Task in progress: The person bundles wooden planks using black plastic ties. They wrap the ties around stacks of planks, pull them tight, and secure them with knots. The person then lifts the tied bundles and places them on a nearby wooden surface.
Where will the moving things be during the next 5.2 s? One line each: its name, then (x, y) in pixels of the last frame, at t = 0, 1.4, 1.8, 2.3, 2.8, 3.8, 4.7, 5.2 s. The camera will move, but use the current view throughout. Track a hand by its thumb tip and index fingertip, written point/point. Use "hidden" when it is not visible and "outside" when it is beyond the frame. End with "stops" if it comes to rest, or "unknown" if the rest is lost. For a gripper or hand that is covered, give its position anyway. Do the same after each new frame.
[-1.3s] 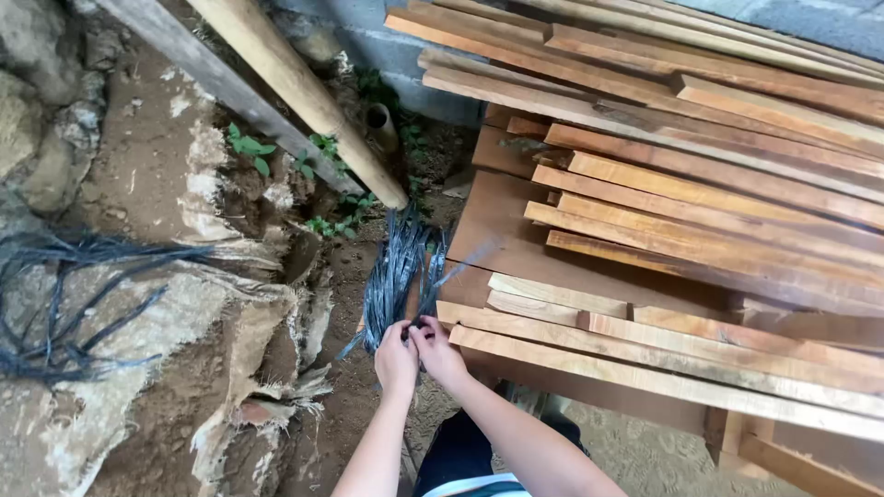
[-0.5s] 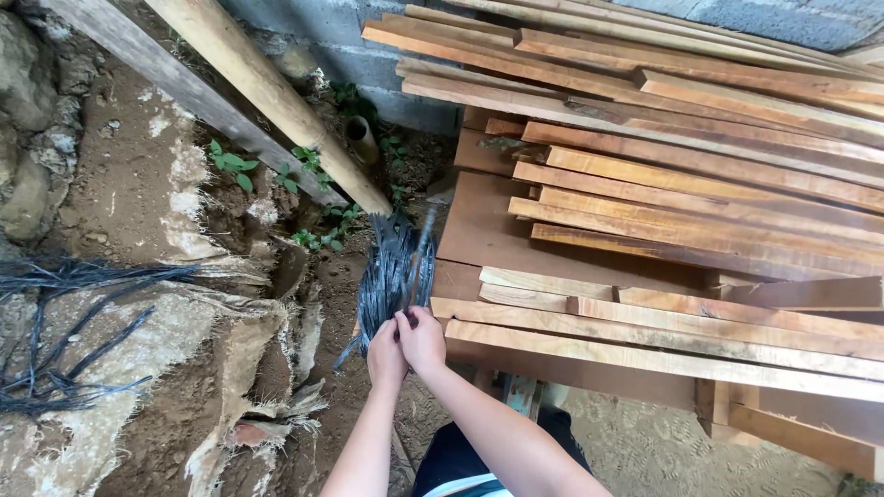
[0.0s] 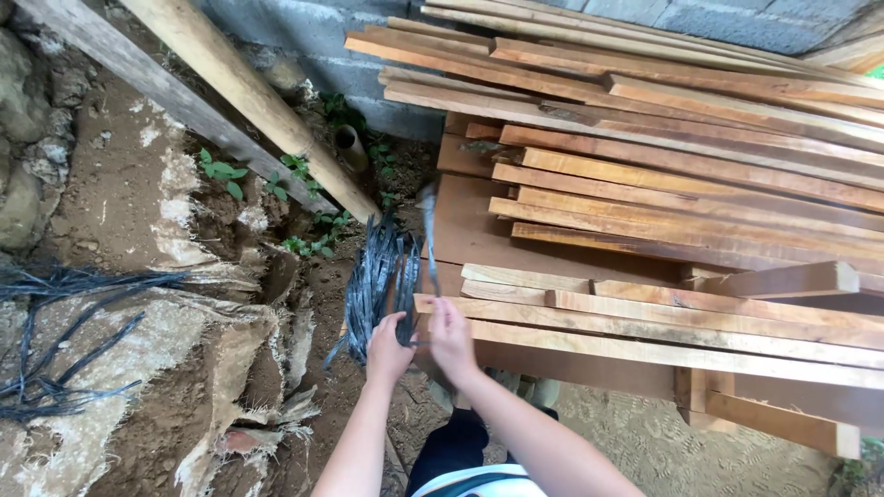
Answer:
black plastic tie strip: (432, 268) (672, 355) (674, 350) (682, 356) (688, 386) (662, 358) (649, 288) (668, 304)
left hand: (415, 339)/(405, 317) (588, 372)/(590, 357) (584, 365)/(591, 356) (593, 374)/(613, 374) (613, 404)/(612, 388) (623, 398)/(616, 381) (633, 418)/(624, 405) (676, 323)/(667, 321)
right hand: (438, 303)/(423, 303) (616, 280)/(618, 293) (644, 296)/(637, 304) (652, 304)/(642, 295) (679, 339)/(681, 313) (682, 348)/(681, 337) (651, 280)/(643, 291) (676, 266)/(667, 273)

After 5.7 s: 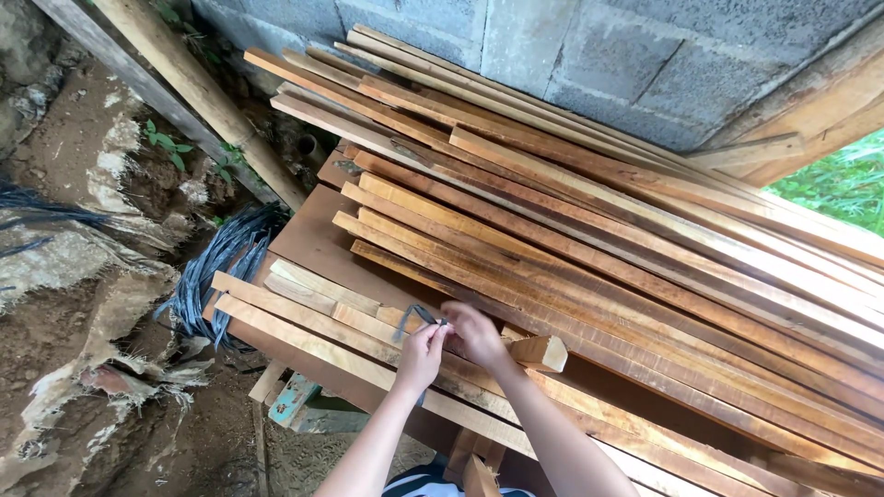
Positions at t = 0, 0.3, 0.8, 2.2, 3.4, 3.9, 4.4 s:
black plastic tie strip: (431, 320) (444, 338) (451, 293) (444, 332) (433, 348) stops
left hand: (446, 328)/(455, 334) (450, 348)/(455, 346) (449, 345)/(454, 337) (441, 305)/(451, 312) (449, 342)/(447, 338) (450, 337)/(450, 334) (443, 335)/(442, 333)
right hand: (459, 316)/(446, 308) (455, 326)/(455, 336) (456, 316)/(448, 319) (457, 320)/(452, 337) (459, 337)/(452, 346) (457, 342)/(453, 347) (457, 335)/(453, 336)

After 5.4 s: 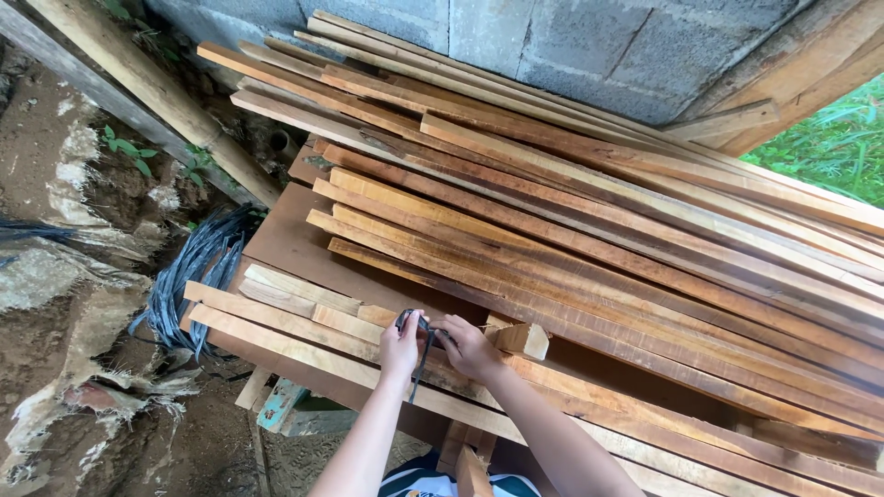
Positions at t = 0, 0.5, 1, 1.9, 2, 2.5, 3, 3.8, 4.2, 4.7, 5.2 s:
black plastic tie strip: (425, 338) (446, 310) (450, 316) (433, 347) (435, 343) (452, 303) (459, 333) (456, 334) (461, 326) stops
left hand: (418, 313)/(424, 312) (436, 305)/(446, 307) (443, 332)/(448, 348) (437, 359)/(434, 327) (441, 350)/(440, 321) (453, 306)/(456, 329) (460, 345)/(458, 349) (456, 344)/(454, 357) (456, 344)/(455, 355) stops
right hand: (438, 333)/(432, 332) (450, 310)/(447, 323) (451, 298)/(446, 311) (457, 295)/(450, 309) (457, 295)/(450, 309) (455, 297)/(448, 308) (452, 298)/(443, 309) (450, 294)/(444, 311) (450, 319)/(456, 328) (455, 319)/(460, 325) (461, 330)/(463, 325)

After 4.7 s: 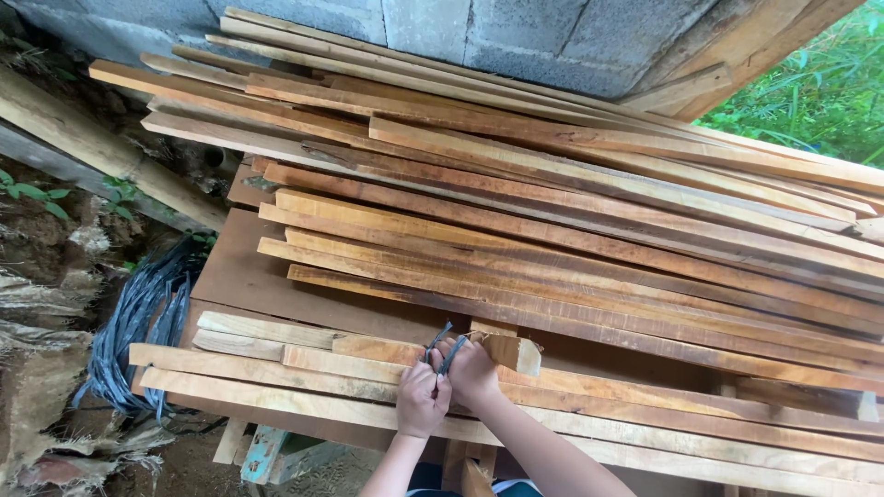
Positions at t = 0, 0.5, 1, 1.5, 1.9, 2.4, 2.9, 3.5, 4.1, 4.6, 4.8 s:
black plastic tie strip: (442, 359) (444, 356) (446, 365) (441, 359) (444, 367) (442, 363) (437, 357) (419, 351) (435, 360) (442, 369) (415, 382)
left hand: (445, 375)/(443, 390) (441, 377)/(442, 383) (446, 379)/(444, 388) (443, 373)/(445, 379) (447, 386)/(449, 375) (442, 387)/(443, 388) (443, 381)/(443, 389) (417, 316)/(425, 341) (447, 380)/(447, 393) (453, 385)/(448, 375) (424, 406)/(391, 376)
right hand: (435, 351)/(441, 355) (443, 360)/(445, 352) (448, 399)/(442, 357) (448, 439)/(445, 373) (449, 437)/(450, 377) (458, 376)/(464, 346) (436, 330)/(431, 341) (422, 330)/(415, 336) (419, 333)/(422, 341) (424, 326)/(418, 339) (423, 324)/(419, 339)

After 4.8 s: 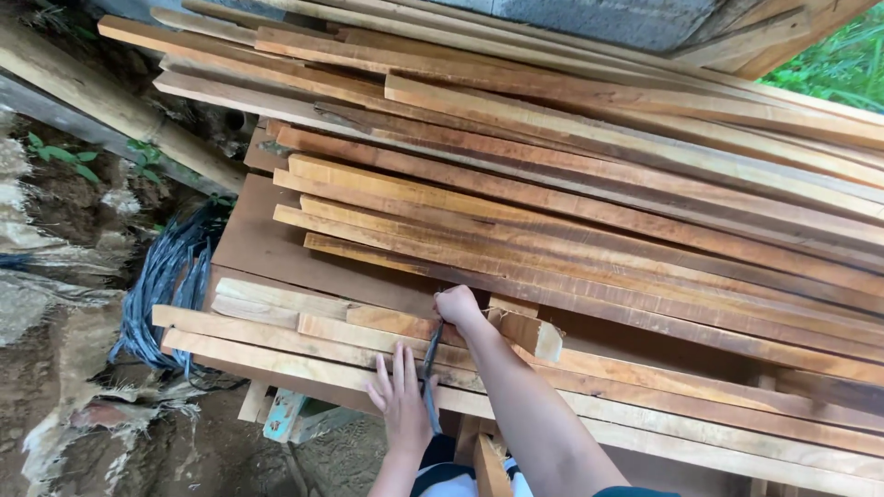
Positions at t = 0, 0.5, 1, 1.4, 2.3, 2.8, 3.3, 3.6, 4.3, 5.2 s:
black plastic tie strip: (431, 353) (436, 350) (444, 326) (449, 337) (449, 325) (449, 326) (427, 332) (435, 334) (444, 326) (438, 326)
left hand: (438, 380)/(405, 349) (436, 351)/(437, 328) (447, 345)/(446, 342) (445, 358)/(447, 348) (450, 352)/(447, 347) (448, 351)/(446, 350) (439, 346)/(445, 353) (442, 349)/(446, 347) (446, 349)/(447, 346) (450, 280)/(449, 291)

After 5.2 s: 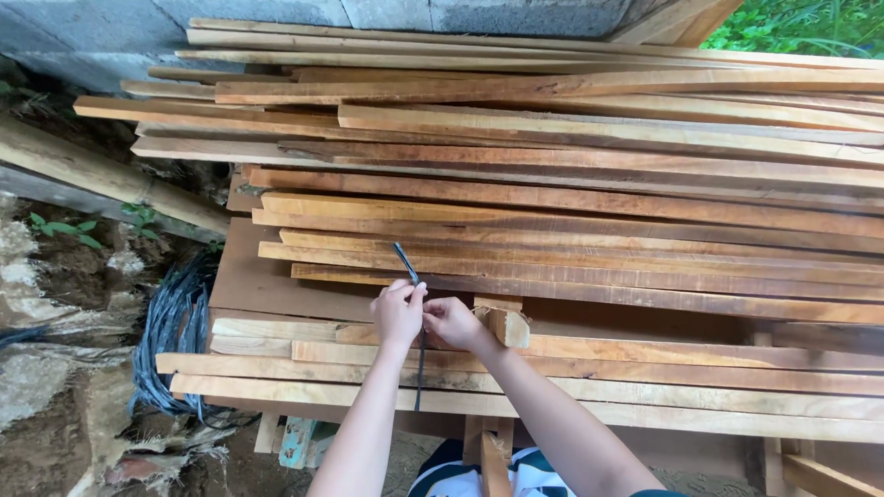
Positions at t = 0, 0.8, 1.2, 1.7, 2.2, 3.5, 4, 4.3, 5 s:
left hand: (426, 286)/(426, 296) (418, 313)/(417, 314) (417, 313)/(414, 311) (416, 314)/(417, 314) (413, 321)/(417, 318) (420, 309)/(419, 307) (425, 313)/(421, 314) (423, 313)/(425, 313) (401, 340)/(358, 325)
right hand: (420, 318)/(418, 320) (422, 301)/(423, 314) (423, 313)/(413, 306) (428, 318)/(432, 324) (432, 318)/(436, 317) (416, 285)/(412, 295) (421, 276)/(415, 285) (423, 270)/(416, 288) (423, 315)/(427, 316)

